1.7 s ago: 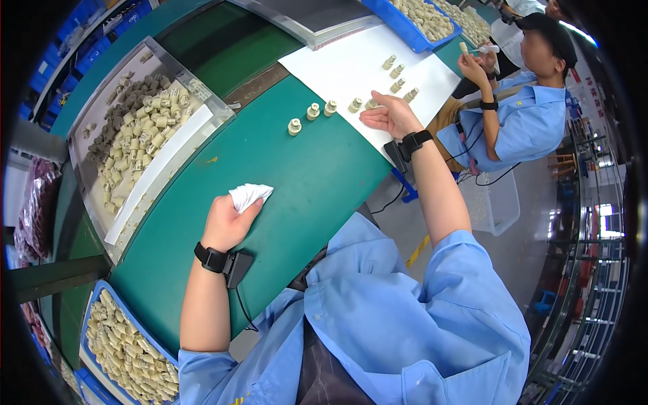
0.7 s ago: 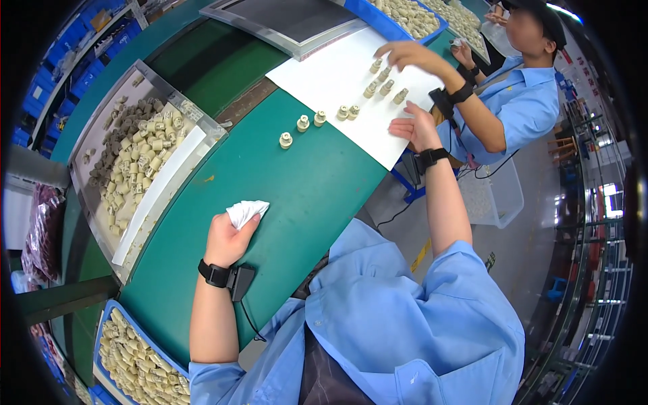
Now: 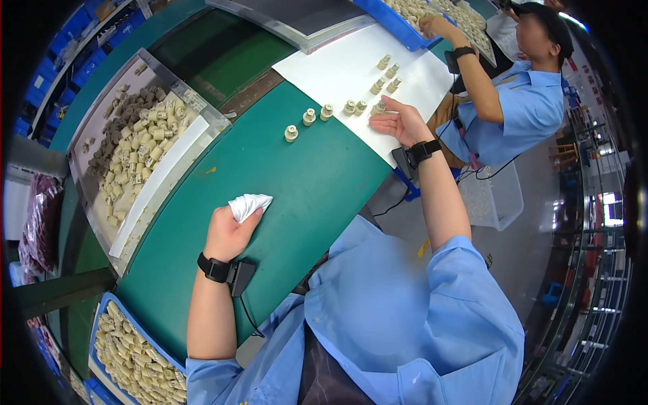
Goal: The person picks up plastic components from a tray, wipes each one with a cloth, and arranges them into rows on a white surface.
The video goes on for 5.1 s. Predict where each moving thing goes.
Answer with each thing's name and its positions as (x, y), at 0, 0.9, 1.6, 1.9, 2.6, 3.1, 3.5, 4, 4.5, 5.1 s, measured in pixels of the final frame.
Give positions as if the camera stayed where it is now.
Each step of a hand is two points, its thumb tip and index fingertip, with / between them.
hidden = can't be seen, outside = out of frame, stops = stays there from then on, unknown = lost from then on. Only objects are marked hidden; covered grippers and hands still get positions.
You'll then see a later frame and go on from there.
right hand: (386, 98)/(377, 104) (379, 96)/(378, 107) (384, 82)/(379, 100) (380, 72)/(378, 101) (384, 72)/(377, 102) (398, 68)/(388, 99) (394, 71)/(389, 100) (407, 68)/(391, 101) (416, 71)/(405, 100) (414, 73)/(403, 99)

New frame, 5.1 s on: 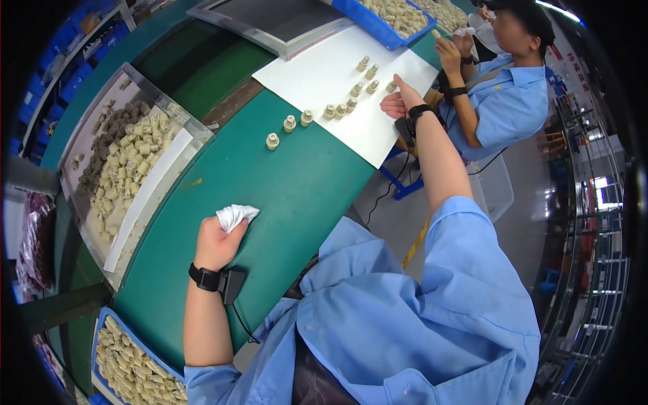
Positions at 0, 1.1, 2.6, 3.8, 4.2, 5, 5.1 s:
bunch of four cream plastic components: (374, 77) (374, 77) (374, 77) (374, 77) (369, 75) (276, 140) (246, 172)
right hand: (394, 73)/(385, 99) (367, 63)/(385, 75) (358, 56)/(376, 70) (381, 87)/(380, 65) (365, 79)/(367, 59) (284, 133)/(280, 122) (258, 164)/(251, 153)

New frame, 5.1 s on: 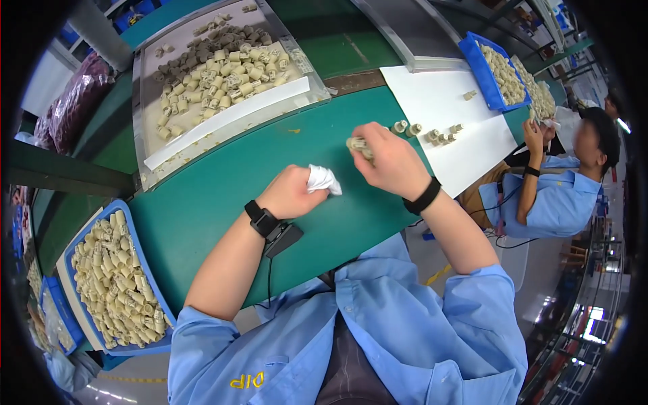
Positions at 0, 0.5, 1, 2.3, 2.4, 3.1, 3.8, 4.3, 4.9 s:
cream plastic component: hidden hidden hidden (462, 112) (462, 112) (451, 104) (420, 119) stops
cream plastic component: (470, 95) (470, 95) (470, 95) (470, 95) (470, 95) (470, 96) (470, 97) (449, 102) (431, 124)
right hand: (365, 146)/(365, 133) (346, 163)/(347, 139) (472, 98)/(476, 94) (468, 101)/(466, 117) (468, 101)/(466, 117) (451, 103)/(455, 102) (474, 89)/(480, 86) (458, 100)/(459, 97) (432, 115)/(436, 111)

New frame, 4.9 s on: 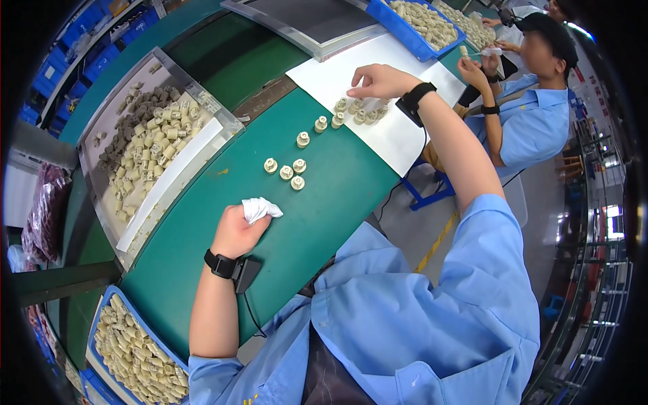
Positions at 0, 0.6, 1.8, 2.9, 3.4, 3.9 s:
white wiping cloth: (260, 209) (260, 209) (241, 203) (257, 215) (253, 213) (250, 212)
left hand: (268, 218)/(275, 213) (265, 218)/(274, 213) (250, 210)/(253, 204) (267, 222)/(267, 217) (271, 218)/(267, 224) (267, 214)/(263, 222)
right hand: (354, 96)/(359, 89) (354, 104)/(356, 99) (369, 210)/(383, 220) (333, 197)/(352, 205) stops

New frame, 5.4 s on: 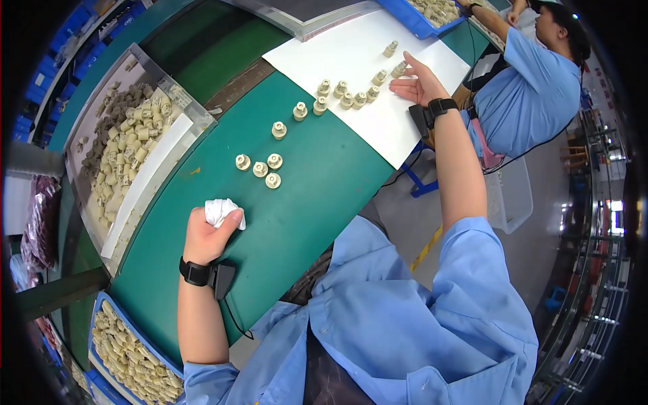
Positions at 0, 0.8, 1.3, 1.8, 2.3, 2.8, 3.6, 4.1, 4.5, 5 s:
cream plastic component: (399, 70) (399, 70) (396, 69) (377, 102) (336, 129) stops
cream plastic component: (390, 49) (390, 49) (390, 49) (390, 49) (390, 49) (390, 49) (390, 47) (411, 74) (355, 125) (344, 128)
right hand: (402, 53)/(401, 72) (401, 57)/(399, 71) (398, 57)/(396, 67) (382, 92)/(375, 99) (335, 119)/(335, 125) (409, 47)/(403, 59) (389, 38)/(395, 52) (413, 64)/(404, 72) (357, 109)/(355, 121) (342, 113)/(348, 125)

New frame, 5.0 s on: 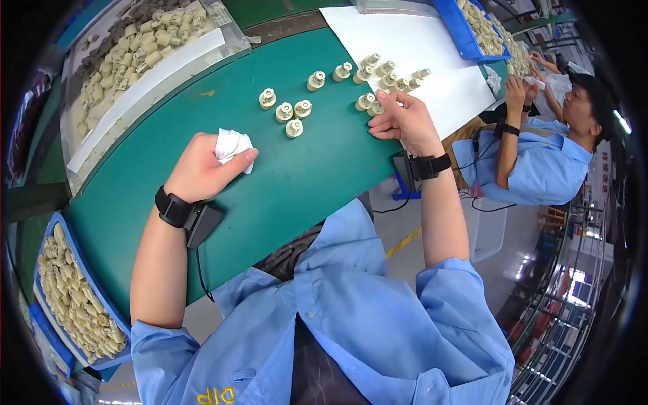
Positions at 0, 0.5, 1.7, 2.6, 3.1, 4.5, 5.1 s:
cream plastic component: (364, 102) (368, 101) (329, 118) stops
cream plastic component: (376, 107) (381, 108) (344, 124) stops
cream plastic component: hidden hidden hidden (441, 84) (441, 84) (429, 94) (426, 98)
right hand: (380, 92)/(379, 106) (368, 105)/(378, 91) (340, 133)/(345, 118) (426, 115)/(419, 107) (442, 95)/(453, 77) (439, 81)/(426, 92) (430, 85)/(424, 93)

